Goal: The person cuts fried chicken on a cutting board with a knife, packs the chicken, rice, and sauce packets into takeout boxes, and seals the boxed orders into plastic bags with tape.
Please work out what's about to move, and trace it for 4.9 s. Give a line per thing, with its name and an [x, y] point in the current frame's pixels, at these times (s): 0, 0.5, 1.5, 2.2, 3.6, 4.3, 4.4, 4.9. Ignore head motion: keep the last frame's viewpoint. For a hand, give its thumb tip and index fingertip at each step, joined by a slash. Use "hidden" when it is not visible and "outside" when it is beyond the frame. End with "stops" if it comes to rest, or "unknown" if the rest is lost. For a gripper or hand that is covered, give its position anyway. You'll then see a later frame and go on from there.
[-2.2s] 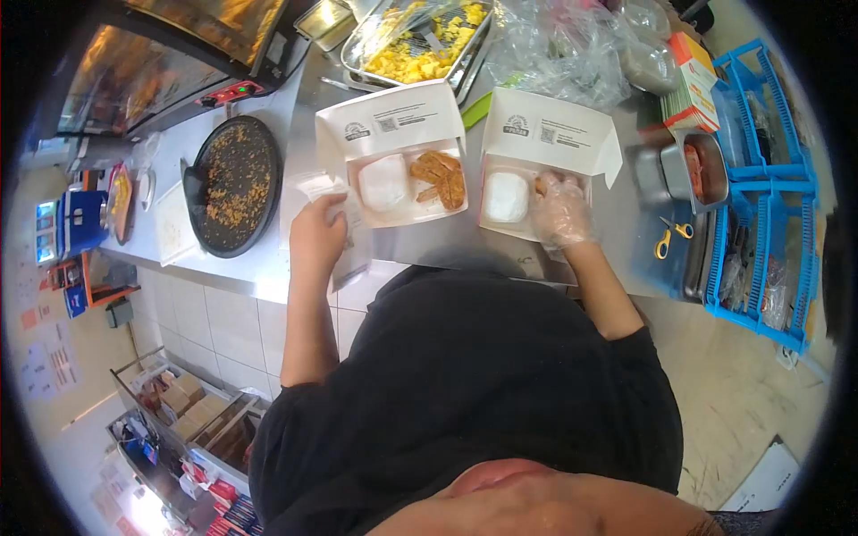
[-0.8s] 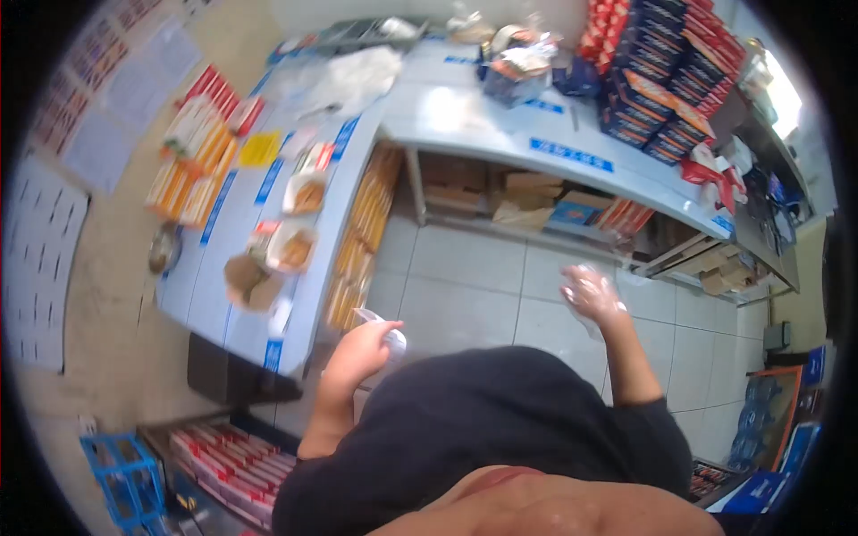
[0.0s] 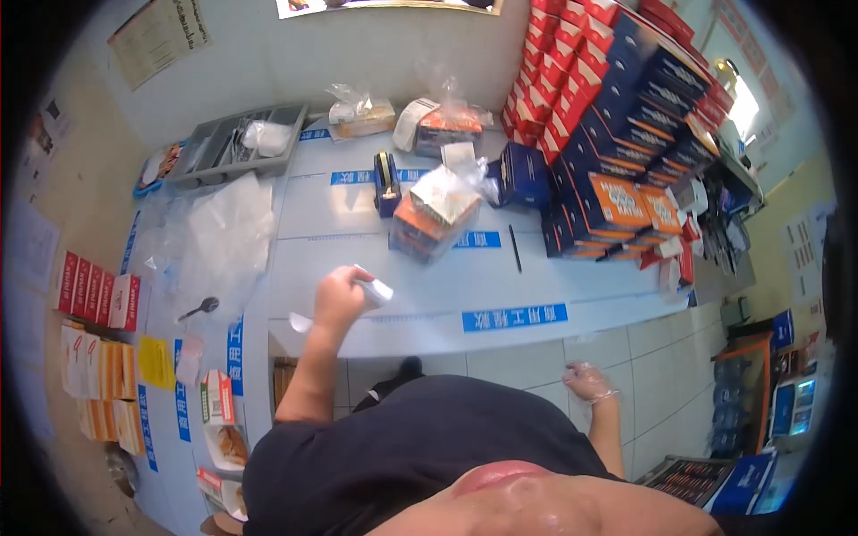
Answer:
long curled paper receipt: [373, 288] [363, 215] [378, 199] [365, 223] [405, 137] [406, 75] [402, 80] [297, 125]
printed order receipt: [459, 155] [459, 155] [459, 155] [459, 155] [459, 181] [415, 137] [402, 141] [312, 224]
left hand: [355, 288]/[368, 280] [350, 212]/[357, 210] [369, 200]/[360, 185] [344, 201]/[349, 192] [461, 147]/[461, 146] [427, 100]/[434, 92] [411, 103]/[419, 95] [343, 113]/[339, 95]
right hand: [567, 377]/[571, 366] [557, 323]/[560, 316] [520, 264]/[519, 266] [525, 251]/[524, 256] [530, 264]/[502, 276] stops

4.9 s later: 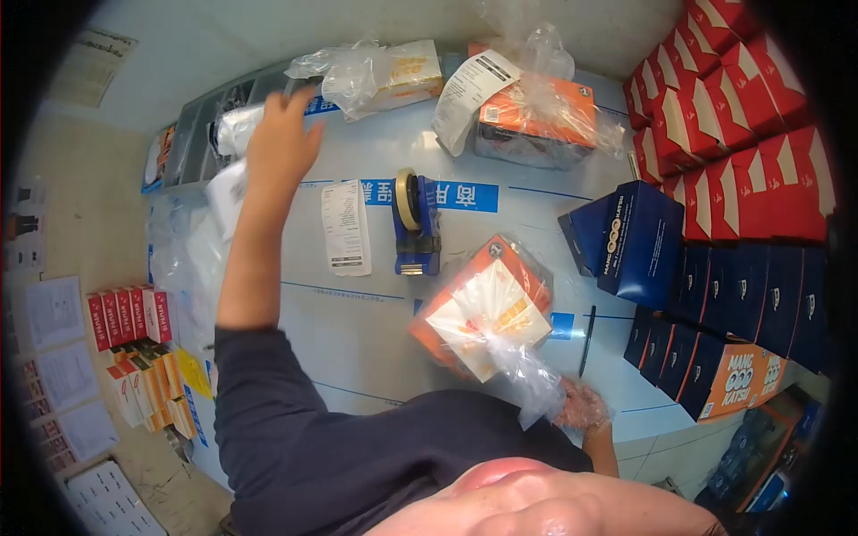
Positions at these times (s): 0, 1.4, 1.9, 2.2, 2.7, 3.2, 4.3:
long curled paper receipt: [228, 194] [365, 129] [481, 37] [417, 124] [317, 303] [306, 319] [345, 309]
bagged orange box with receipt: [534, 118] [542, 116] [535, 118] [534, 125] [533, 141] stops
left hand: [314, 126]/[298, 93] [486, 120]/[492, 88] [557, 59]/[558, 50] unknown

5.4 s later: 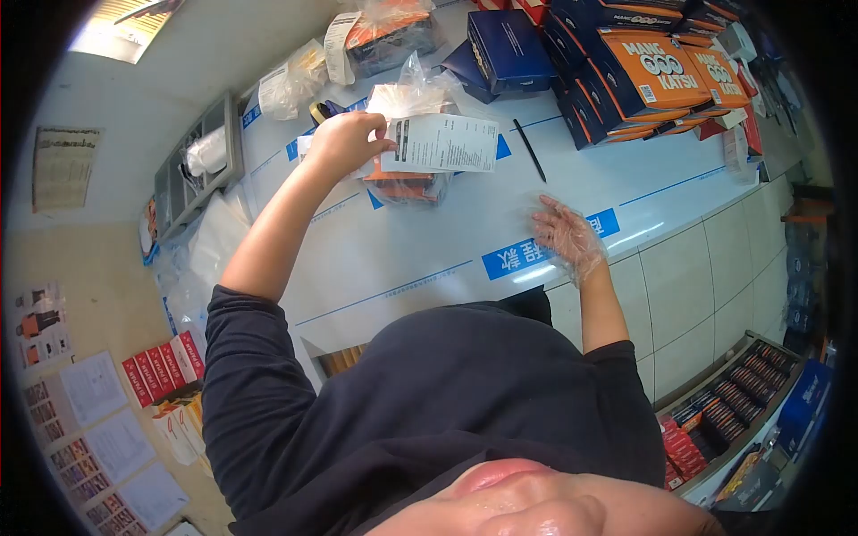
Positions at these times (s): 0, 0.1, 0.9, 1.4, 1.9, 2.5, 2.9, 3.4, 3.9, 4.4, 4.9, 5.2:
long curled paper receipt: [306, 146] [305, 148] [305, 196] [306, 222] [347, 349] [391, 446] [391, 468] [390, 490] [390, 507] [460, 510] [751, 352] [716, 252]
printed order receipt: [440, 143] [438, 143] [388, 168] [419, 157] [417, 151] [396, 139] stops
bagged orange box with white packet: [408, 167] [408, 167] [407, 138] [397, 145] [406, 142] [396, 151] stops
left hand: [393, 150]/[374, 139] [392, 150]/[375, 142] [351, 151]/[343, 142] [357, 149]/[335, 145] [371, 133]/[364, 134] [360, 437]/[351, 424] [380, 515]/[376, 511] [395, 509]/[396, 509] [382, 512]/[375, 509] [461, 488]/[465, 473] [754, 335]/[766, 323] [737, 198]/[730, 194]
right hand: [567, 207]/[540, 198] [566, 204]/[539, 197] [382, 118]/[385, 122] [371, 104]/[378, 118] [383, 95]/[388, 111] [322, 227]/[335, 239] [389, 359]/[407, 363] [372, 489]/[381, 488] [412, 490]/[415, 486] [610, 434]/[610, 427] [743, 366]/[739, 367] [760, 296]/[757, 299]

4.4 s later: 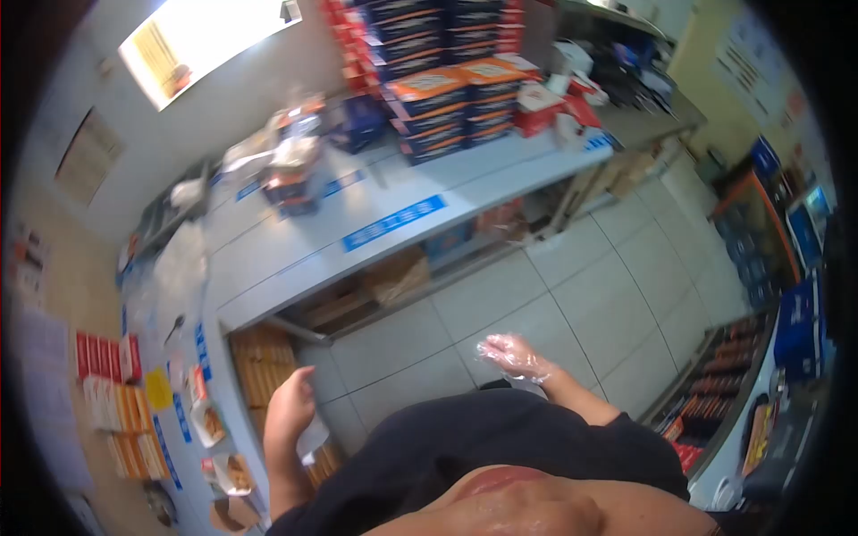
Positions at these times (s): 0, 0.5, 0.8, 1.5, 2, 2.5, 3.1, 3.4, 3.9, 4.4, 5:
long curled paper receipt: [312, 437] [606, 210] [526, 169] [613, 279] [655, 355] [640, 468] outside outside outside outside outside
orange and navy Mang Katsu box: hidden [498, 73] [498, 73] [524, 97] [637, 376] [626, 516] outside outside outside outside outside
orange and navy Mang Katsu box: hidden hidden hidden hidden [567, 343] [544, 459] outside outside stops
left hand: [310, 398]/[312, 372] [587, 189]/[598, 177] [530, 128]/[530, 133] [534, 125]/[532, 132] [645, 379]/[640, 378] [641, 499]/[632, 495] outside outside outside outside outside
right hand: [484, 353]/[488, 353] [649, 268]/[647, 274] [628, 202]/[628, 209] [563, 85]/[551, 70] [639, 316]/[620, 325] [576, 494]/[564, 500] unknown

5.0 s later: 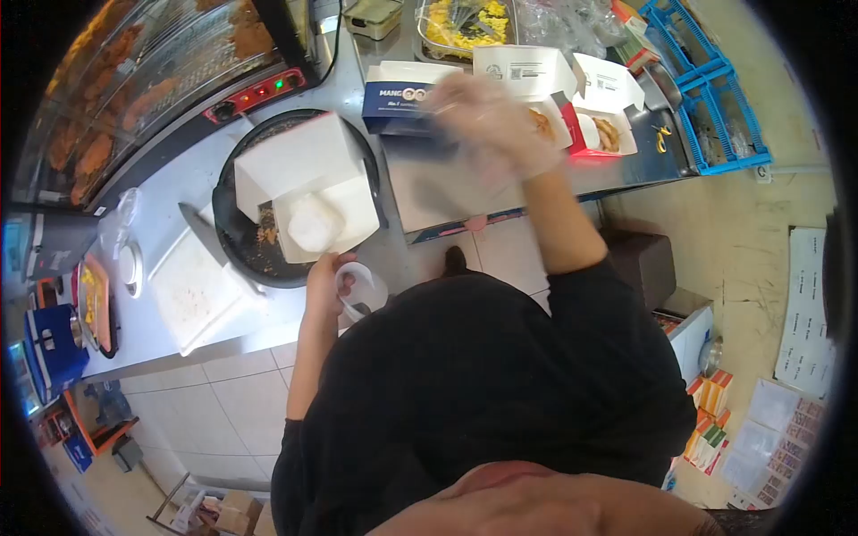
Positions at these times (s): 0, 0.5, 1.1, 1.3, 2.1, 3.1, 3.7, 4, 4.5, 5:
long curled paper receipt: [361, 289] [355, 299] [307, 319] [307, 296] hidden hidden hidden hidden [467, 246] [466, 260]
red takeout box: [527, 96] [527, 96] [527, 96] [527, 96] [527, 96] [527, 96] [527, 96] [527, 96] [536, 73] [592, 118]
red takeout box: [605, 111] [605, 111] [605, 111] [605, 111] [605, 111] [605, 111] [605, 111] [605, 111] [625, 90] [664, 140]
orange and navy Mang Katsu box: [402, 99] [402, 99] [402, 99] [402, 99] [402, 99] [456, 144] stops
wrapped white rice portion: [589, 131] [589, 131] hidden hidden [612, 129] [443, 179] stops
fried chicken portion: [540, 125] [530, 113] [546, 94] [505, 77] [346, 196] stops
sliced fried chicken portion: [607, 133] [607, 133] [607, 133] [607, 133] [607, 133] [607, 133] [612, 102] [472, 152] [477, 164] [477, 164]
left hand: [332, 253]/[349, 257] [335, 256]/[351, 263] [276, 266]/[275, 277] [287, 253]/[282, 266] [365, 183]/[356, 154] [476, 212]/[479, 200] [453, 217]/[447, 207] [465, 215]/[458, 203] [449, 208]/[440, 196] [446, 218]/[437, 208]
right hand: [441, 117]/[434, 104] [530, 123]/[533, 96] [535, 99]/[532, 89] [489, 107]/[472, 85] [604, 108]/[598, 99] [562, 136]/[543, 124] [600, 105]/[595, 93] [496, 159]/[490, 147] [589, 105]/[588, 106] [654, 129]/[642, 115]

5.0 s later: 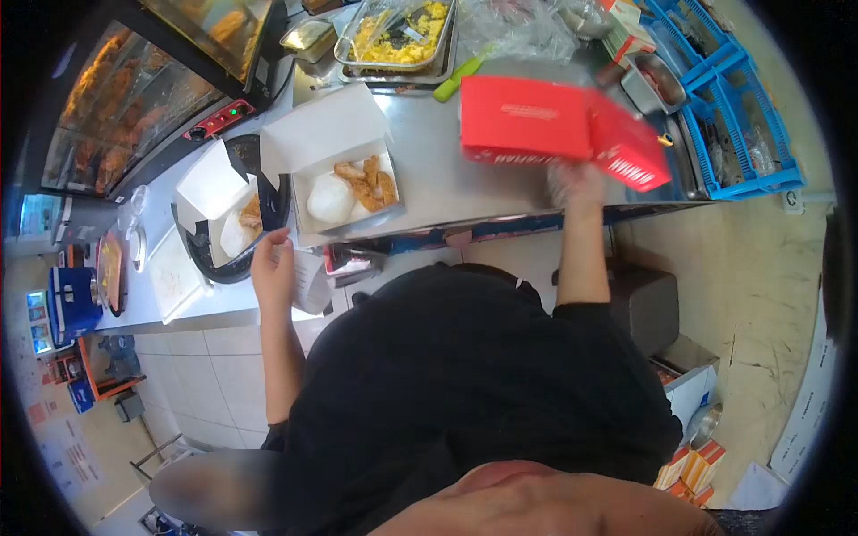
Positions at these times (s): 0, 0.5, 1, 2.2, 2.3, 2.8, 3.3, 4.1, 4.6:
long curled paper receipt: [310, 281] [311, 293] [273, 340] [220, 331] [223, 292] [292, 271] [366, 191] [375, 195] [327, 113]
red takeout box: [526, 121] [529, 117] outside [167, 198] stops
red takeout box: [627, 142] [639, 138] outside [144, 255] stops
orange and navy Mang Katsu box: [228, 205] [228, 205] [228, 205] [228, 205] [225, 205] [275, 171] [394, 96] [416, 97] [416, 97]
small clear sauce packet: hidden hidden hidden hidden hidden hidden hidden outside [475, 91]
left hand: [287, 242]/[286, 231] [283, 252]/[281, 242] [237, 309]/[238, 299] [195, 300]/[203, 302] [207, 261]/[211, 270] [257, 225]/[251, 236] [361, 144]/[351, 158] [350, 176]/[354, 170] [333, 140]/[309, 97]
right hand: [604, 126]/[590, 109] [611, 125]/[596, 106] outside [232, 81]/[248, 72] [397, 7]/[411, 6] [510, 14]/[510, 10] outside outside [474, 93]/[456, 82]

